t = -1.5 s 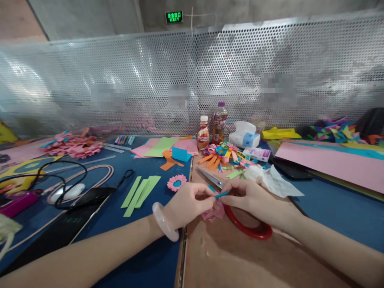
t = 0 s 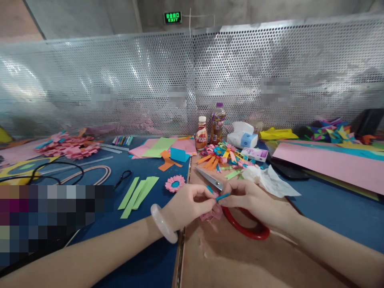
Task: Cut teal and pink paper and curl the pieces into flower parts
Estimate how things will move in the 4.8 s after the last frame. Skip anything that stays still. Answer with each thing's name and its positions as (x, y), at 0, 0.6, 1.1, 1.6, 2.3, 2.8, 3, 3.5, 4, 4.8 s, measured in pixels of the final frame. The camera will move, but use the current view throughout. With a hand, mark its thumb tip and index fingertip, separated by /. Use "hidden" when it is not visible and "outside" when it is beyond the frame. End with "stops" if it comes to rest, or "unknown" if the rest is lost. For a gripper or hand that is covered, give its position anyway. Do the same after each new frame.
small teal paper strip: (221, 197) (222, 193) (218, 196) (218, 197) (216, 192) (215, 201) stops
left hand: (218, 202)/(218, 207) (215, 200)/(215, 206) (216, 194)/(215, 203) (218, 200)/(215, 201) (215, 195)/(210, 198) (218, 199)/(212, 202) (219, 199)/(213, 201) (217, 200)/(211, 202) (218, 200)/(211, 205) (219, 201)/(211, 205)
right hand: (221, 201)/(226, 203) (218, 198)/(219, 199) (222, 196)/(225, 201) (221, 197)/(223, 202) (220, 189)/(221, 198) (218, 195)/(221, 205) (218, 195)/(222, 206) (225, 201)/(219, 199) (224, 208)/(219, 207) (227, 210)/(220, 210)

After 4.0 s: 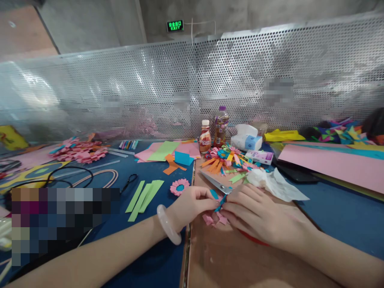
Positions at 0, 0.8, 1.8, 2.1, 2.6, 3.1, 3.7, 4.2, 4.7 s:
left hand: (224, 203)/(217, 209) (224, 204)/(217, 209) (224, 203)/(220, 202) (221, 204)/(219, 202) (220, 205)/(218, 201) (224, 205)/(221, 200) (223, 207)/(221, 203) stops
right hand: (229, 212)/(224, 210) (232, 214)/(225, 214) (228, 207)/(224, 206) (225, 202)/(218, 197) (227, 201)/(218, 193) (231, 204)/(227, 204) (231, 209)/(226, 206) (230, 208)/(224, 205) (234, 210)/(223, 205)

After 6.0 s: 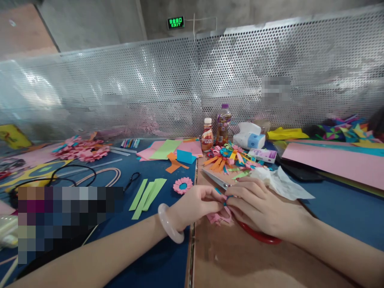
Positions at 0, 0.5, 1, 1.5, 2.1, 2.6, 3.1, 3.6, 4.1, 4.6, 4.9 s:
small teal paper strip: (226, 202) (226, 199) (226, 200) (226, 201) (226, 197) (225, 192) (223, 195) (225, 199) (226, 202) (224, 201) (223, 200)
left hand: (228, 208)/(226, 205) (226, 206)/(226, 202) (228, 207)/(226, 204) (228, 211)/(227, 204) (227, 204)/(227, 197) (226, 202)/(233, 199) (222, 202)/(227, 207) (222, 202)/(227, 208) (223, 203)/(226, 211) (224, 201)/(227, 204) (227, 199)/(225, 199)
right hand: (235, 207)/(227, 202) (236, 206)/(230, 204) (234, 205)/(232, 206) (234, 204)/(230, 203) (233, 198)/(230, 202) (231, 193)/(230, 197) (228, 195)/(226, 199) (228, 192)/(224, 194) (227, 194)/(224, 198) (229, 193)/(228, 197) (228, 191)/(228, 197)

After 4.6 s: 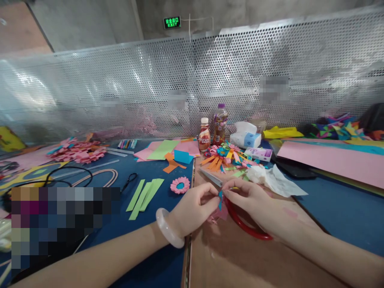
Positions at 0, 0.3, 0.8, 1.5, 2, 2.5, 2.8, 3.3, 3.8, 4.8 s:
small teal paper strip: (220, 200) (219, 199) (219, 194) (219, 192) (217, 197) (217, 200) (216, 201) stops
left hand: (220, 199)/(223, 202) (223, 197)/(221, 197) (221, 194)/(218, 197) (223, 193)/(218, 196) (221, 188)/(221, 199) (225, 191)/(221, 204) (225, 191)/(222, 203) (224, 193)/(222, 204) stops

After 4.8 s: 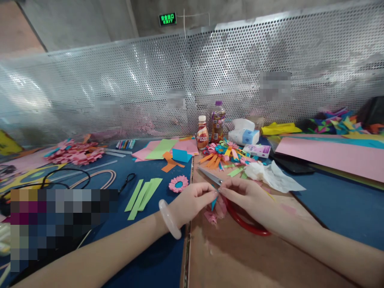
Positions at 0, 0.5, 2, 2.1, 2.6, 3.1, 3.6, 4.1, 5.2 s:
small teal paper strip: (214, 202) (215, 202) (218, 192) (218, 192) (218, 188) (214, 194) (216, 189) (217, 195) (218, 198)
left hand: (221, 192)/(219, 203) (222, 192)/(222, 204) (223, 195)/(220, 196) (222, 194)/(219, 195) (221, 191)/(216, 192) (221, 186)/(223, 203) (217, 187)/(217, 195) (220, 192)/(217, 200) (224, 196)/(218, 204)
right hand: (221, 188)/(223, 199) (221, 187)/(223, 200) (220, 189)/(223, 196) (221, 188)/(222, 196) (221, 188)/(220, 192) (222, 191)/(219, 194) (224, 189)/(218, 186) (228, 200)/(224, 200) (225, 204)/(226, 208)

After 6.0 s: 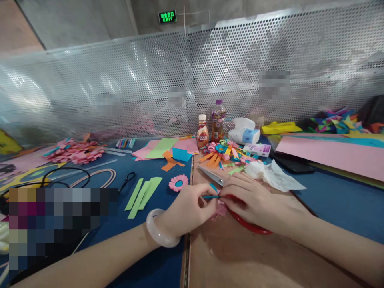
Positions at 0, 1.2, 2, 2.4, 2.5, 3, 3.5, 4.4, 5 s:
small teal paper strip: (210, 197) (211, 192) (215, 199) (216, 201) (218, 200) (219, 197) (222, 194) (221, 192) (219, 189)
left hand: (218, 201)/(222, 202) (219, 197)/(219, 198) (222, 204)/(221, 206) (224, 208)/(223, 207) (224, 206)/(223, 206) (223, 200)/(223, 203) (220, 192)/(217, 203) (220, 191)/(218, 197) (216, 191)/(213, 198)
right hand: (225, 199)/(221, 200) (223, 193)/(222, 195) (224, 205)/(226, 209) (225, 207)/(230, 216) (226, 205)/(232, 214) (228, 199)/(238, 208) (229, 196)/(237, 204) (227, 197)/(234, 204) (221, 191)/(224, 201)

